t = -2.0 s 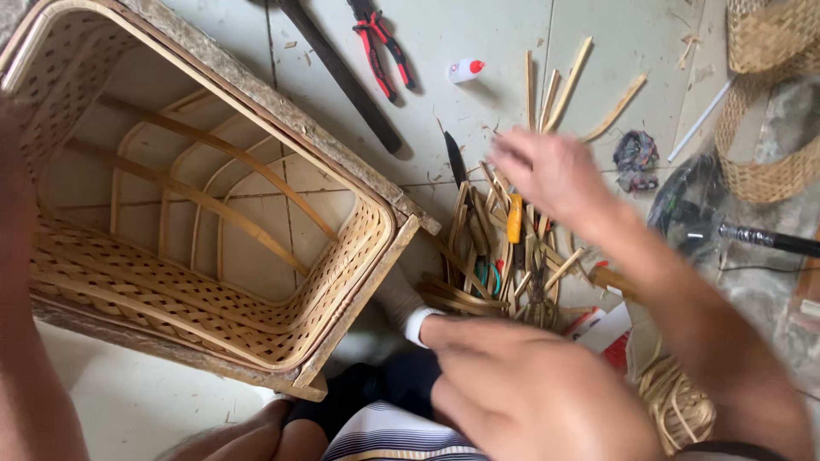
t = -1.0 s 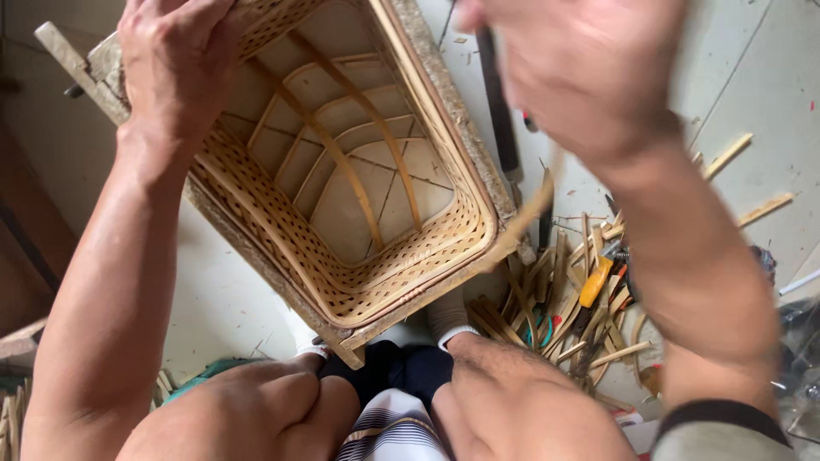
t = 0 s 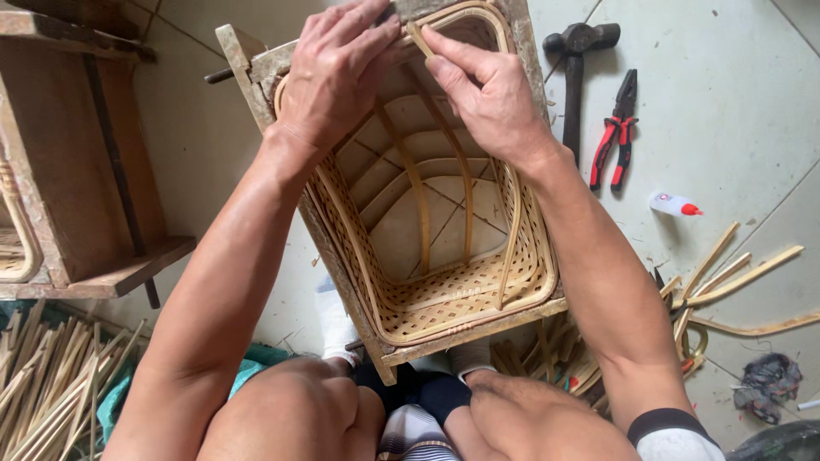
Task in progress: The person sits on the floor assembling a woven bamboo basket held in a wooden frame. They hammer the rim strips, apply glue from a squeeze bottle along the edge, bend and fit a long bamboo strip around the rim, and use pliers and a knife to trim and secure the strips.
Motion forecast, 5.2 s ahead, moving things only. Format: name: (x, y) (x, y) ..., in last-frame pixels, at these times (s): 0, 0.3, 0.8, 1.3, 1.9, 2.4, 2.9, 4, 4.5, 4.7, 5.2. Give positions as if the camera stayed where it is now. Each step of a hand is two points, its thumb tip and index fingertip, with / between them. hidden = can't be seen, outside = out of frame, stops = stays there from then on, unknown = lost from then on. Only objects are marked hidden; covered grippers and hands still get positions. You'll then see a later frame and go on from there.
woven bamboo basket in wooden frame: (416, 179) (414, 178) (417, 180) (403, 182) (341, 192) (369, 189) (394, 181) (388, 187) stops
dark ball-peen hammer: (574, 87) (574, 87) (574, 87) (574, 87) (574, 87) (623, 107) (403, 244) (347, 249) (316, 103) (346, 112) (305, 157)
curved bamboo strip: (512, 182) (518, 182) (507, 175) (490, 140) (360, 123) (377, 112) (406, 112) (402, 114) (347, 128) (341, 133) (396, 111)
left hand: (386, 48)/(395, 16) (389, 62)/(413, 21) (366, 59)/(421, 24) (354, 63)/(311, 37) (214, 184)/(181, 198) (220, 178)/(197, 183) (267, 219)/(235, 201) (268, 219)/(220, 174) (279, 173)/(233, 146) (280, 173)/(234, 144) (280, 173)/(227, 135)
right hand: (433, 66)/(424, 30) (433, 77)/(426, 48) (420, 81)/(415, 52) (511, 227)/(545, 165) (611, 109)/(600, 87) (610, 77)/(618, 80) (411, 203)/(380, 235) (340, 206)/(318, 237) (259, 100)/(276, 99) (284, 84)/(300, 92) (278, 173)/(281, 147)

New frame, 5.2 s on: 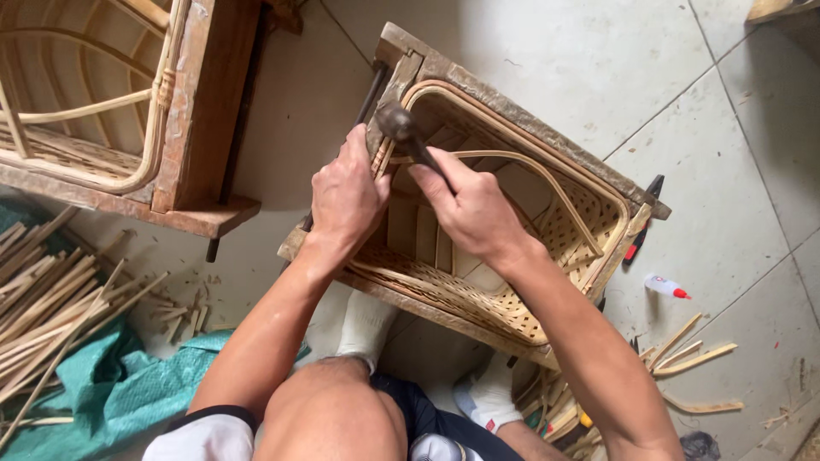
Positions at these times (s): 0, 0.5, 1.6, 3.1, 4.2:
woven bamboo basket in wooden frame: (480, 215) (480, 216) (464, 220) (412, 203) (435, 210)
dark ball-peen hammer: (438, 170) (454, 291) (650, 379) (551, 307) (552, 308)
curved bamboo strip: (519, 158) (509, 160) (507, 172) (466, 162) (460, 147)
left hand: (387, 175)/(359, 128) (386, 171)/(350, 144) (421, 194)/(390, 110) (543, 176)/(511, 146) (554, 205)/(569, 169)
right hand: (427, 177)/(420, 155) (469, 261)/(422, 287) (625, 372)/(604, 345) (538, 304)/(549, 293) (521, 307)/(539, 289)

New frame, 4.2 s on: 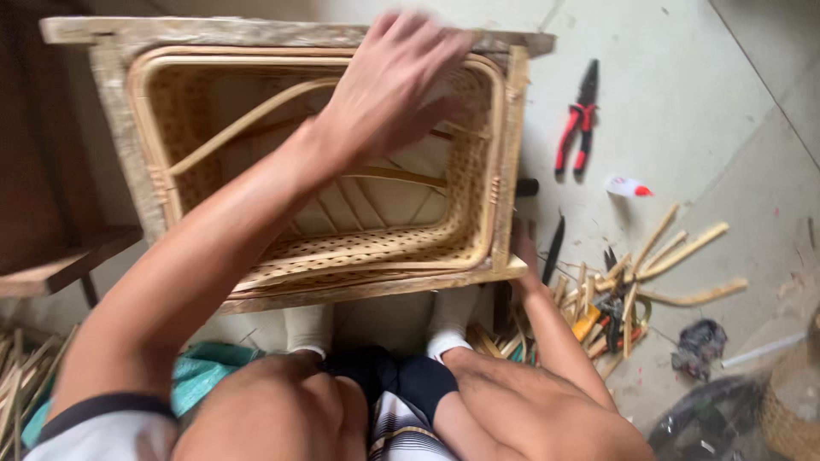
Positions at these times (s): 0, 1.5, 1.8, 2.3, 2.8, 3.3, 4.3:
woven bamboo basket in wooden frame: (320, 166) (313, 177) (287, 166) (288, 164) (360, 149) (358, 151) (350, 135)
dark ball-peen hammer: (515, 228) (490, 249) stops
curved bamboo strip: (320, 85) (301, 83) (270, 71) (289, 68) (271, 89) (371, 52) (346, 41)
curved bamboo strip: hidden (570, 299) (564, 296) (683, 328) (476, 161) (398, 137) (397, 114)
left hand: (455, 120)/(455, 70) (251, 234)/(221, 192) (190, 242)/(165, 213) (168, 219)/(147, 192) (222, 176)/(177, 144) (211, 178)/(174, 143) (218, 167)/(204, 114)
right hand: (486, 235)/(503, 211) (581, 301)/(585, 298) (550, 291)/(554, 284) (709, 262)/(732, 250) (274, 70)/(255, 64) (221, 121)/(179, 90) (257, 132)/(230, 117)

